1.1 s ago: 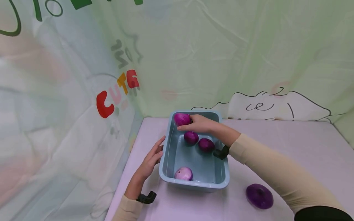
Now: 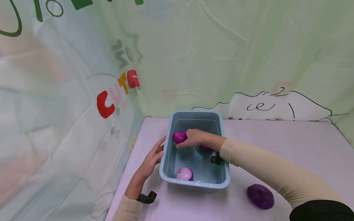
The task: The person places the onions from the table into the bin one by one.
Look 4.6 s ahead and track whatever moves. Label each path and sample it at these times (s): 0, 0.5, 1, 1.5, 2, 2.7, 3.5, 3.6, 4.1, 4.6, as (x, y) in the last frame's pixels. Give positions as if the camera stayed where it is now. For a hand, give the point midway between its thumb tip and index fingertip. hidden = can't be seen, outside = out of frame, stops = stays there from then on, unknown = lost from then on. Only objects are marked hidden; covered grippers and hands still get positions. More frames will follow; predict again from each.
magenta onion: (179, 138) (197, 165) stops
right hand: (189, 145) (189, 142) (190, 129) (200, 115) (227, 115) (253, 139) (262, 176) (263, 183) (268, 198) (269, 199)

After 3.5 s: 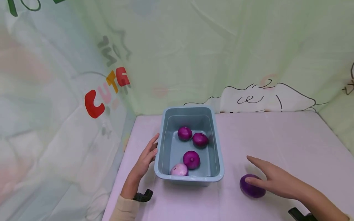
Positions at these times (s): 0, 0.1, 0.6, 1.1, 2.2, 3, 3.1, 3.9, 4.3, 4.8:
large dark purple onion: (252, 185) (252, 185) (252, 186) (253, 187) (244, 163) (236, 122) (230, 119) (186, 109) (176, 108) (173, 117)
right hand: (254, 167) (254, 173) (260, 187) (260, 188) (250, 164) (242, 124) (237, 121) (194, 112) (184, 112) (180, 119)

